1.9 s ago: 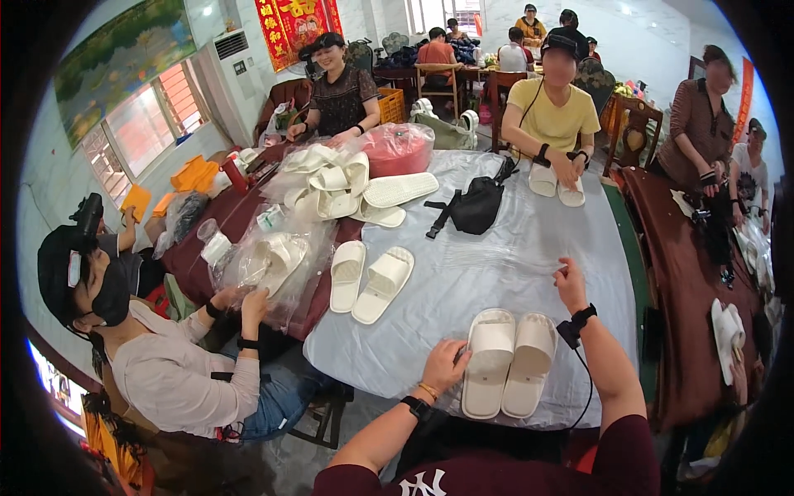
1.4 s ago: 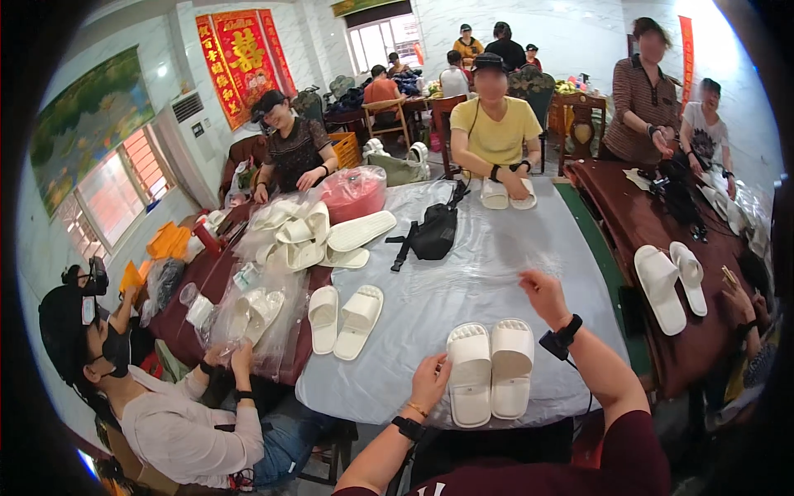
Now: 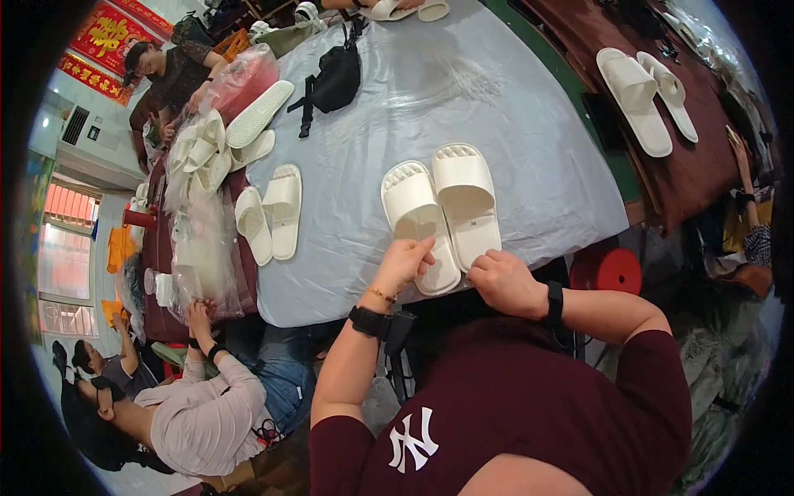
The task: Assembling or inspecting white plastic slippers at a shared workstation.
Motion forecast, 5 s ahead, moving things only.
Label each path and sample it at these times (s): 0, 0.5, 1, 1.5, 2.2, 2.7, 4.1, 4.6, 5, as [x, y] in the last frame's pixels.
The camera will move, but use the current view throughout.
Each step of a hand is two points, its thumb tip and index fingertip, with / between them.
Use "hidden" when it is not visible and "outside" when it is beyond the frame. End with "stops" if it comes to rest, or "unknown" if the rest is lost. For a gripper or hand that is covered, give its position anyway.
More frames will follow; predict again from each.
thin clear plastic tie: [452, 264] hidden hidden hidden hidden [424, 149] [423, 162] stops
left hand: [433, 237]/[431, 260] [407, 226]/[403, 229] [436, 240]/[429, 224] [380, 200]/[378, 200] [378, 180]/[371, 196] [388, 160]/[390, 160] [415, 166]/[417, 166] stops
right hand: [480, 285]/[482, 283] [464, 221]/[463, 220] [470, 220]/[470, 221] [467, 216]/[468, 218] [472, 149]/[472, 149] [460, 126]/[460, 112] [431, 160]/[429, 155] [431, 161]/[430, 156] [427, 168]/[427, 162]

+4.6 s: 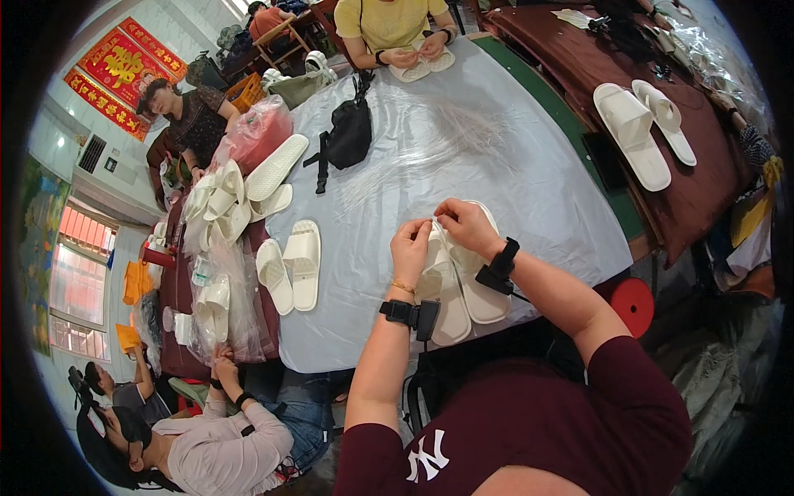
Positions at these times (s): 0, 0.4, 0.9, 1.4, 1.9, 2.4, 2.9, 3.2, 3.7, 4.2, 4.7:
white plastic slipper: [442, 284] [442, 284] [442, 284] [442, 284] [442, 284] [442, 284] [442, 284] [442, 284] [442, 284] [442, 284] [379, 309]
white plastic slipper: [476, 270] [476, 270] [476, 270] [476, 270] [476, 270] [476, 270] [476, 270] [476, 270] [476, 270] [476, 270] [420, 277]
left hand: [427, 223]/[429, 223] [425, 224]/[428, 223] [428, 226]/[429, 222] [431, 227]/[431, 226] [430, 227]/[430, 226] [429, 229]/[429, 228] [432, 229]/[431, 228] [433, 229]/[432, 227] [440, 232]/[437, 230] [436, 233]/[433, 234] [337, 236]/[341, 236]
right hand: [441, 218]/[440, 213] [437, 225]/[437, 219] [441, 221]/[441, 220] [443, 220]/[442, 221] [442, 221]/[441, 220] [441, 225]/[442, 223] [440, 228]/[443, 226] [442, 222]/[444, 220] [441, 226]/[445, 226] [452, 211]/[452, 211] [523, 183]/[521, 180]

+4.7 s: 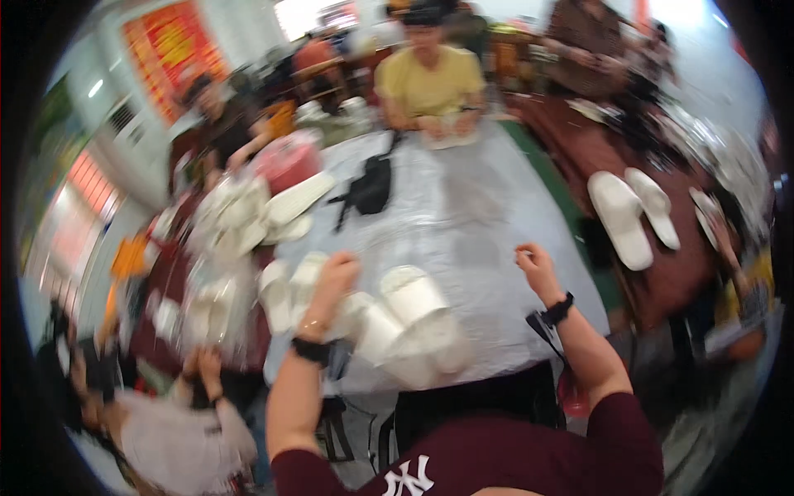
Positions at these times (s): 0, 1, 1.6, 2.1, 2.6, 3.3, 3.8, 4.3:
white plastic slipper: [385, 337] [292, 313] stops
white plastic slipper: [426, 316] [308, 251] stops
white plastic slipper: [619, 218] [614, 204] [542, 256] [447, 327] [432, 331] stops
white plastic slipper: [653, 206] [652, 203] [575, 231] [499, 283] [474, 310] stops
left hand: [355, 269]/[359, 270] [373, 342]/[370, 333] [422, 334]/[418, 324] [429, 335]/[411, 316] [417, 326]/[407, 311] [407, 336]/[400, 323] [408, 334]/[401, 322] [407, 329]/[400, 318]
right hand: [521, 254]/[519, 252] [630, 211]/[629, 203] [563, 257]/[566, 253] [493, 292]/[498, 274] [486, 305]/[486, 282] [470, 248]/[460, 244] [465, 231]/[459, 226] [482, 196]/[479, 196]

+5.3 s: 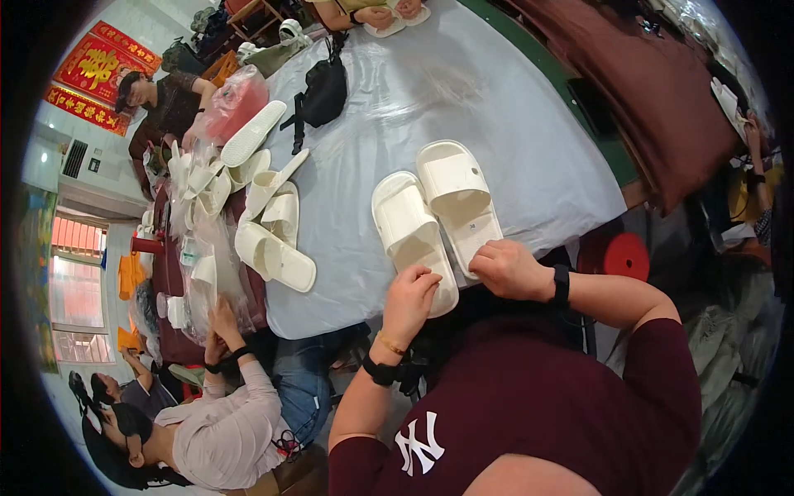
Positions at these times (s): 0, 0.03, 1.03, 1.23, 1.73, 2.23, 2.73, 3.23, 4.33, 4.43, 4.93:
thin clear plastic tie: [455, 275] [455, 276] [477, 286] [468, 272] hidden hidden hidden [412, 160] [419, 171] stops
left hand: [435, 284]/[439, 275] [434, 286]/[438, 277] [455, 296]/[464, 284] [445, 285]/[453, 273] [391, 236]/[388, 225] [371, 203]/[371, 219] [368, 203]/[368, 212] [385, 177]/[388, 179] [413, 178]/[413, 174] stops
right hand: [483, 272]/[485, 270] [483, 275]/[485, 273] [498, 275]/[496, 272] [490, 264]/[488, 261] [467, 217]/[466, 216] [505, 150]/[504, 150] [482, 148]/[481, 151] [441, 141]/[439, 137] [421, 170]/[419, 167] stops

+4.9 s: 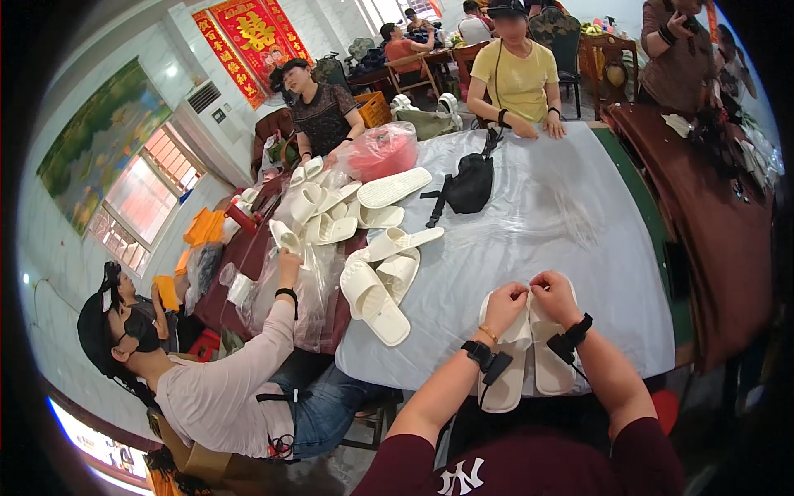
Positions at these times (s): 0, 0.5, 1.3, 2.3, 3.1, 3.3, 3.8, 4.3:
white plastic slipper: [506, 353] [506, 353] [506, 353] [410, 327] [404, 268] stops
white plastic slipper: [551, 345] [551, 345] [551, 345] [450, 297] [419, 310] stops
left hand: [525, 293]/[524, 291] [526, 293]/[524, 291] [525, 293]/[524, 291] [394, 248]/[398, 252] [530, 373]/[552, 339] [601, 441]/[637, 430] [696, 429]/[694, 409] unknown
right hand: [535, 288]/[533, 285] [534, 290]/[535, 288] [534, 290]/[535, 288] [619, 286]/[616, 286] [623, 297]/[620, 298] [622, 300]/[619, 301] [622, 295]/[620, 295] [621, 303]/[617, 303]

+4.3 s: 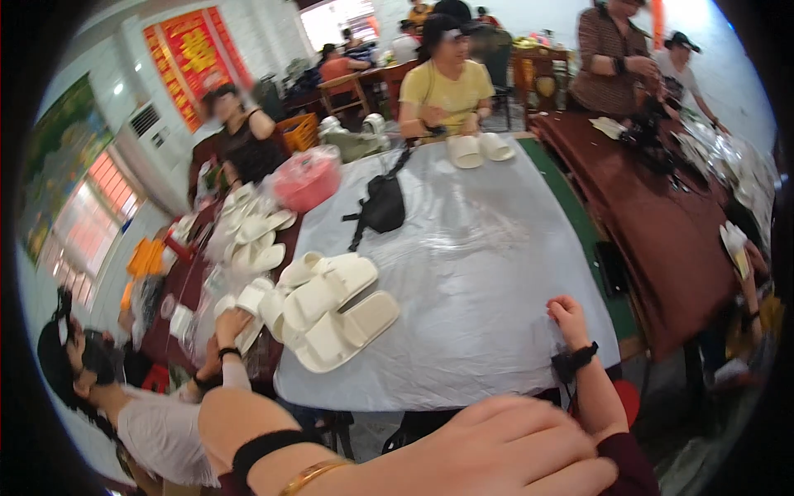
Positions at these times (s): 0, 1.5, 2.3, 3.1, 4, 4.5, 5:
white plastic slipper: hidden [579, 267] [568, 275] [476, 362] [421, 350] stops
white plastic slipper: hidden [626, 235] [594, 242] [500, 322] [480, 338] stops
right hand: [554, 305]/[550, 305] [628, 253]/[630, 246] [583, 254]/[589, 253] [513, 317]/[506, 294] [529, 271]/[531, 267] [518, 318]/[521, 323] [498, 295]/[488, 283]

